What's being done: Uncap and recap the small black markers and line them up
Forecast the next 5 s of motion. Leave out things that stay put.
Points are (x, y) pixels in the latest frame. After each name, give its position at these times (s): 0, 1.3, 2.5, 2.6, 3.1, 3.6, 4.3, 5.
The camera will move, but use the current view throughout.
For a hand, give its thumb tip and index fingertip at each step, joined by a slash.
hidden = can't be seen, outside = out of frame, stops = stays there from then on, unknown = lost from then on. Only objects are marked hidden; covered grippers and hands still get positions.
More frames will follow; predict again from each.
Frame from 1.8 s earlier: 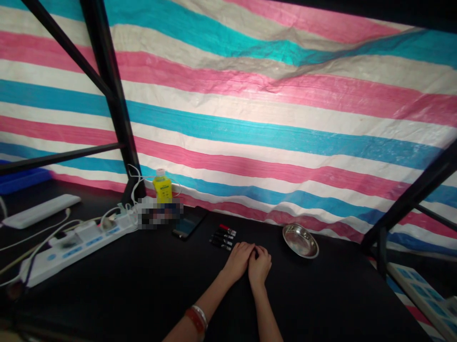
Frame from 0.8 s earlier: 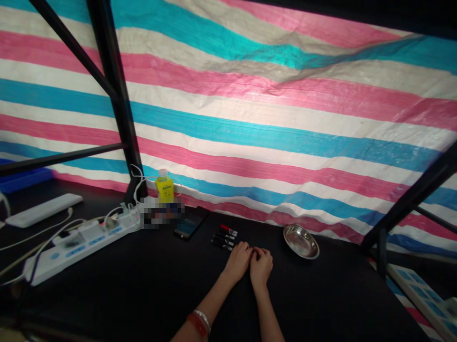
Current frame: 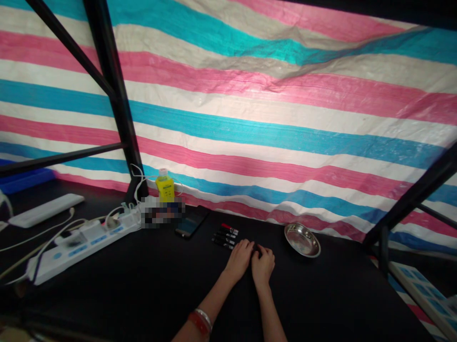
small black marker: (226, 235) (226, 235) (226, 235) (226, 235) (226, 235) hidden hidden (249, 242)
left hand: (250, 250)/(255, 244) (243, 242)/(246, 237) (245, 244)/(245, 230) (245, 244)/(242, 228) (248, 246)/(241, 226) (241, 238)/(228, 224) (236, 232)/(221, 219) (248, 245)/(249, 235)
right hand: (258, 251)/(258, 245) (251, 246)/(247, 240) (250, 248)/(247, 237) (250, 247)/(247, 236) (251, 247)/(250, 237) (252, 246)/(254, 238) (252, 245)/(255, 240) (258, 244)/(261, 240)

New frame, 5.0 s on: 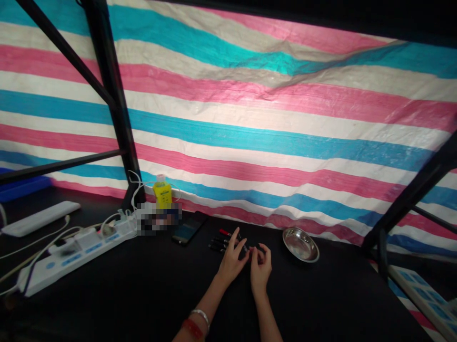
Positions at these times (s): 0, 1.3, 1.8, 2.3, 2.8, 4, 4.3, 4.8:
small black marker: (247, 248) (250, 245) (251, 246) (248, 247) (252, 245) (228, 241) (224, 239) (224, 239)
left hand: (246, 251)/(247, 240) (247, 250)/(251, 243) (244, 250)/(250, 241) (238, 247)/(245, 239) (247, 251)/(252, 240) (227, 235)/(232, 237) (230, 238)/(235, 239) (251, 256)/(257, 257)
right hand: (255, 249)/(259, 245) (254, 250)/(253, 247) (253, 252)/(255, 249) (257, 251)/(259, 249) (255, 251)/(256, 249) (250, 252)/(252, 249) (251, 253)/(251, 250) (262, 252)/(260, 249)

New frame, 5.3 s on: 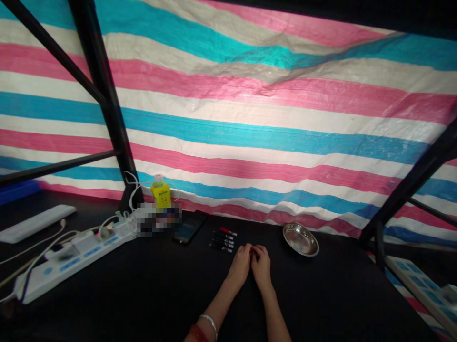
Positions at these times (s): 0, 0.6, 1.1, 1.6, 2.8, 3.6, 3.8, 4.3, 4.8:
left hand: (248, 253)/(254, 252) (252, 260)/(257, 254) (253, 260)/(258, 253) (257, 266)/(259, 254) (260, 262)/(267, 252) (245, 242)/(246, 248) (245, 242)/(247, 249) (244, 242)/(246, 248) (248, 243)/(247, 248)
right hand: (254, 252)/(250, 248) (261, 251)/(257, 249) (257, 250)/(256, 251) (261, 248)/(259, 253) (268, 246)/(266, 249) (257, 253)/(257, 250) (260, 251)/(260, 252) (259, 249)/(259, 250) (250, 245)/(254, 248)

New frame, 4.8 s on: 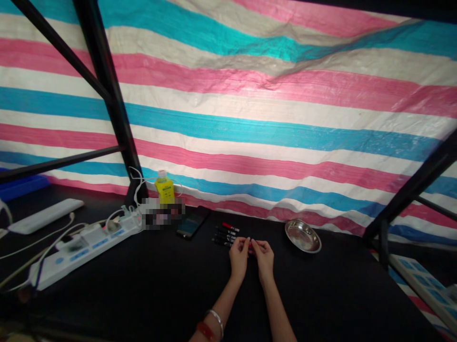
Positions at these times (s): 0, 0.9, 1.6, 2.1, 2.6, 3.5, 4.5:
small marker with red cap: (231, 227) (231, 227) (231, 227) (231, 227) (236, 229) (257, 241) (260, 244)
left hand: (250, 238)/(248, 243) (243, 236)/(244, 238) (219, 220)/(213, 213) (229, 225)/(228, 216) (239, 230)/(229, 219) (260, 244)/(259, 243) (262, 246)/(261, 250)
right hand: (252, 241)/(255, 243) (249, 242)/(250, 242) (261, 239)/(261, 239) (262, 239)/(263, 238) (262, 239)/(263, 238) (263, 239)/(265, 238) (266, 239)/(267, 238)

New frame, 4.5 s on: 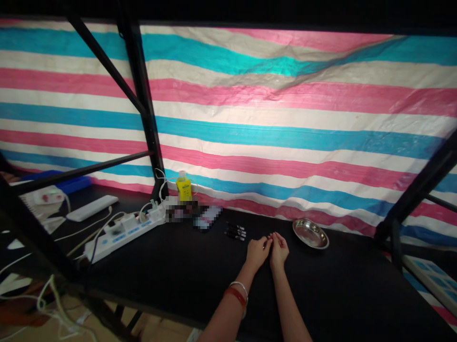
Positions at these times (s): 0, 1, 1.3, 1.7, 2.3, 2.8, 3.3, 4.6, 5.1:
small marker with red cap: (268, 238) (265, 238) (266, 237) (265, 236) (254, 226) (239, 222) stops
left hand: (270, 240)/(269, 244) (263, 239)/(264, 239) (262, 236)/(264, 237) (262, 237)/(266, 237) (258, 235)/(261, 230) unknown
right hand: (273, 234)/(275, 234) (264, 234)/(265, 237) (263, 234)/(263, 233) (267, 234)/(267, 229) (264, 223)/(264, 224) unknown

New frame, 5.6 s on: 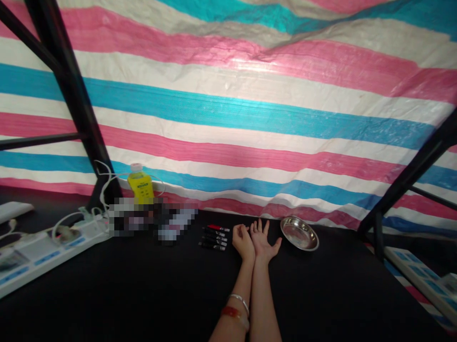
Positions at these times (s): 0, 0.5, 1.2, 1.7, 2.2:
left hand: (242, 227)/(246, 225) (239, 227)/(229, 218) (246, 225)/(229, 220) unknown

